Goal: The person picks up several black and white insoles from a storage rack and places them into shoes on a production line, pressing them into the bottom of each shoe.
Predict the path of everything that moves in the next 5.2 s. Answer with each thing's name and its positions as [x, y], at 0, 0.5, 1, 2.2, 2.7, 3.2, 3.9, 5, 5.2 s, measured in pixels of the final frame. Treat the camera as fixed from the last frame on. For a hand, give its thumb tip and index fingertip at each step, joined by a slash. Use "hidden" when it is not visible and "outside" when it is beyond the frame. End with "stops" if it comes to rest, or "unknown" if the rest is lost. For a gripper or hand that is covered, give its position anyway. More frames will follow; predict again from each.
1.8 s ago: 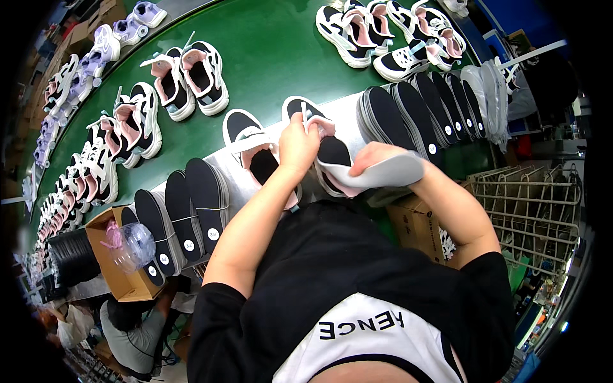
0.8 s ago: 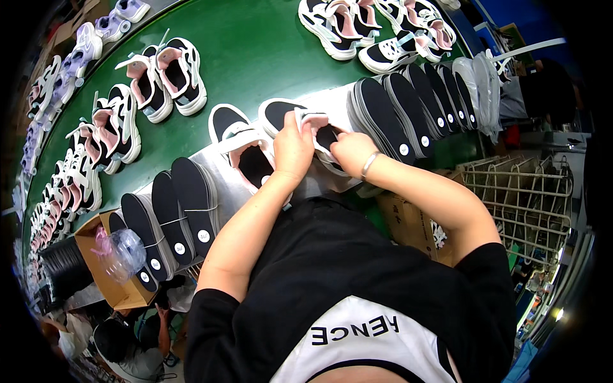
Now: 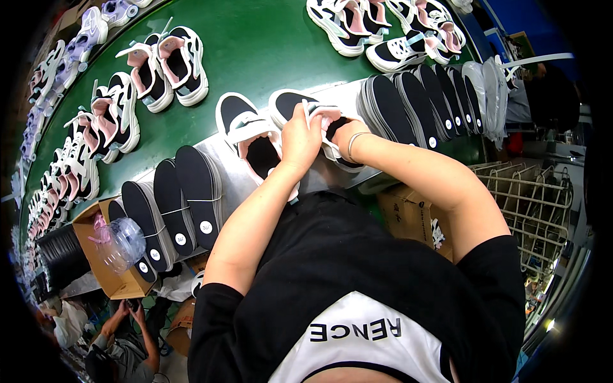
black and white sneaker with pink lining: [251, 141] [251, 141] [251, 141] [251, 141] [264, 138] [214, 62] [209, 57] stops
black and white sneaker with pink lining: [316, 128] [320, 129] [314, 132] [331, 142] [314, 132] [265, 62] [245, 50] stops
black and white sneaker with pink lining: [335, 26] [335, 26] [335, 26] [335, 26] [335, 26] [335, 26] outside [294, 123] [288, 126]
black and white sneaker with pink lining: [367, 16] [367, 16] [367, 16] [367, 16] [367, 16] [367, 16] outside [352, 93] [352, 93]
black and white sneaker with pink lining: [399, 52] [399, 52] [399, 52] [399, 52] [399, 52] [399, 52] [399, 52] [378, 64] [372, 24]
black insole with grey underside: [334, 129] [339, 136] [339, 145] [357, 159] [330, 139] [261, 58] [251, 49] stops
left hand: [319, 116]/[307, 109] [317, 117]/[309, 109] [306, 139]/[300, 127] [327, 162]/[333, 142] [306, 164]/[282, 150] [247, 66]/[233, 60] [313, 104]/[298, 91] [287, 161]/[279, 142] [293, 157]/[278, 144]
right hand: [350, 153]/[345, 148] [361, 171]/[356, 157] [366, 177]/[355, 156] [395, 145]/[389, 138] [350, 159]/[347, 147] [366, 71]/[364, 61] [343, 20]/[349, 21] [396, 52]/[397, 52] [388, 31]/[390, 38]

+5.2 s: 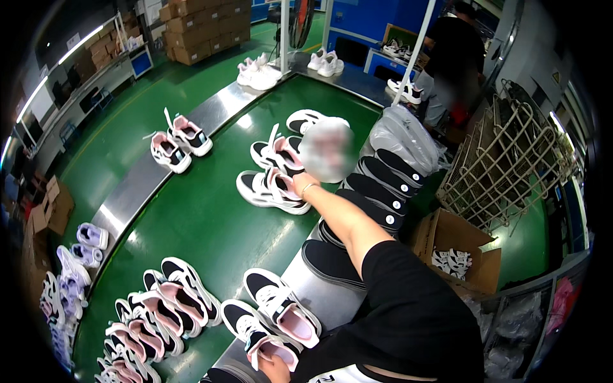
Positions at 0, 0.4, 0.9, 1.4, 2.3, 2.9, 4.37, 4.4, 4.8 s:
black and white sneaker with pink lining: [257, 338] [262, 328] [275, 314] [276, 308] [269, 286] [279, 279] [282, 311] stops
black and white sneaker with pink lining: [283, 306] [283, 306] [283, 306] [283, 306] [283, 306] [283, 306] [283, 306] [283, 306] [297, 279]
black and white sneaker with pink lining: [271, 190] [268, 205] stops
black insole with grey underside: hidden [344, 260] [338, 254] [309, 328] hidden hidden [296, 333] [297, 336] [304, 329]
black insole with grey underside: hidden hidden [354, 236] [354, 236] [354, 236] [354, 236] [354, 236] [358, 225] [363, 219]
left hand: [277, 353]/[261, 346] [278, 344]/[260, 338] [262, 321]/[256, 315] [262, 312]/[261, 311] [274, 304]/[264, 299] [277, 298]/[269, 298] [276, 331]/[250, 331] [276, 331]/[246, 336] [306, 268]/[291, 261]
right hand: [289, 182]/[296, 183] [322, 217]/[320, 211] [343, 268]/[346, 253] [340, 328]/[341, 326] [294, 309]/[296, 304] [312, 286]/[302, 286] [348, 239]/[346, 228] [356, 230]/[355, 218] [371, 226]/[376, 217]

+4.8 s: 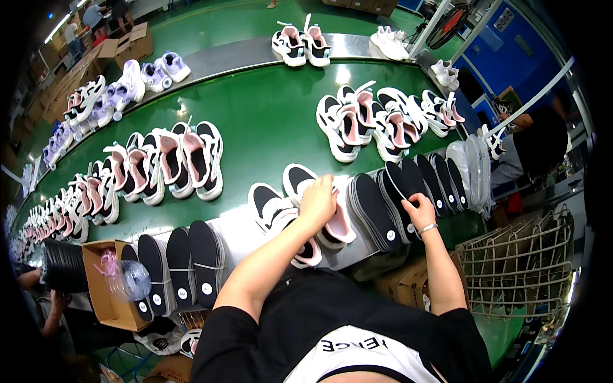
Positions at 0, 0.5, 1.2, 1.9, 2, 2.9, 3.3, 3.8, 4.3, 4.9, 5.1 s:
black and white sneaker with pink lining: [281, 220] [281, 220] [281, 220] [281, 220] [281, 220] [281, 220] [281, 220] [285, 222] [257, 153] [257, 153] [241, 147]
black and white sneaker with pink lining: [319, 204] [318, 212] [316, 210] [320, 209] [321, 209] [329, 213] [328, 212] [318, 208] [297, 142] [293, 143] [275, 134]
black and white sneaker with pink lining: [338, 127] [338, 127] [338, 127] [338, 127] [338, 127] [338, 127] [338, 127] [338, 127] [338, 127] [329, 135] [319, 154]
black and white sneaker with pink lining: [358, 113] [358, 113] [358, 113] [358, 113] [358, 113] [358, 113] [358, 113] [358, 113] [358, 113] [350, 115] [342, 144]
black insole with grey underside: [301, 241] [308, 244] [308, 244] [308, 244] [308, 244] [308, 244] [308, 244] [296, 234] [258, 157] [258, 157] [240, 152]
black insole with grey underside: [402, 192] [337, 215] [333, 215] [333, 213] [339, 213] [343, 221] [342, 220] [332, 216] [302, 140] [300, 146] [275, 135]
left hand: [338, 193]/[330, 180] [338, 200]/[325, 190] [328, 188]/[319, 188] [331, 192]/[319, 185] [333, 191]/[321, 185] [329, 203]/[320, 196] [330, 186]/[323, 189] [307, 242]/[301, 225] [298, 222]/[287, 207] [309, 182]/[305, 165] [276, 166]/[274, 151]
right hand: [405, 203]/[412, 200] [338, 227]/[341, 227] [343, 231]/[342, 226] [339, 228]/[340, 225] [340, 227]/[341, 224] [367, 213]/[360, 206] [359, 248]/[356, 246] [314, 245]/[327, 239] [308, 133]/[310, 132] [347, 143]/[352, 140] [342, 159]/[349, 159]

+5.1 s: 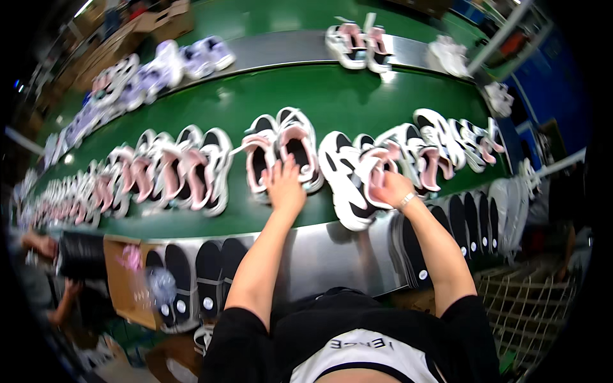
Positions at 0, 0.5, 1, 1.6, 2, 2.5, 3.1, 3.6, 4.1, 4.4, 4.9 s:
black and white sneaker with pink lining: [261, 158] [261, 173] stops
black and white sneaker with pink lining: [300, 148] [295, 160] stops
black and white sneaker with pink lining: [347, 180] [332, 235] [336, 240] [346, 238] [347, 238] [347, 239] [342, 234] [338, 229] [345, 226] [340, 226] [352, 236]
black and white sneaker with pink lining: [375, 172] [370, 226] [383, 220] stops
black insole with grey underside: hidden [417, 244] [415, 237] [374, 263] [373, 257] [362, 252] [354, 246] [338, 228] [347, 235] [352, 240] [361, 247]
left hand: [297, 184]/[297, 167] [339, 269]/[315, 243] [340, 233]/[339, 219] [353, 242]/[349, 226] [355, 239]/[350, 225] [352, 241]/[352, 228] [339, 236]/[342, 221] [350, 238]/[354, 227] stops
right hand: [372, 189]/[381, 187] [358, 268]/[369, 260] [413, 251]/[425, 241] [391, 279]/[391, 277] [386, 265]/[388, 264] [373, 275]/[373, 268] [365, 272]/[367, 266] [330, 253]/[330, 247] [340, 256]/[339, 251] [340, 265]/[340, 261] [372, 281]/[367, 271]

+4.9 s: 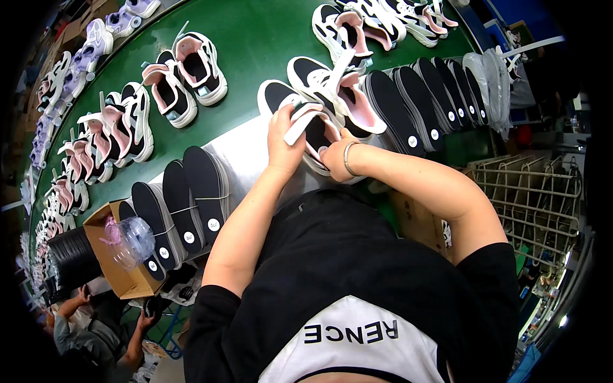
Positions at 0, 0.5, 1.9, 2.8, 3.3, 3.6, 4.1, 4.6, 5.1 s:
black and white sneaker with pink lining: [302, 125] [303, 125] [287, 121] stops
black and white sneaker with pink lining: [336, 96] [336, 96] [343, 115] [344, 115] [339, 112] [345, 114] [351, 118] [347, 115] [352, 112]
black insole with grey underside: [317, 137] [319, 141] [302, 138] stops
black insole with grey underside: [418, 103] [418, 103] [375, 135] [362, 119] [359, 115] [367, 121] [371, 128] [365, 117] [372, 116]
left hand: [298, 127]/[294, 106] [299, 132]/[294, 113] [353, 104]/[345, 101] [351, 105]/[343, 102] [347, 103]/[342, 102] [347, 102]/[340, 96] [339, 122]/[332, 115] [349, 103]/[341, 100] [366, 104]/[350, 95]
right hand: [342, 174]/[335, 165] [339, 176]/[332, 162] [370, 139]/[374, 138] [359, 140]/[356, 133] [369, 136]/[364, 132] [391, 153]/[386, 150] [405, 103]/[399, 100] [370, 137]/[370, 135] [377, 137]/[377, 138]

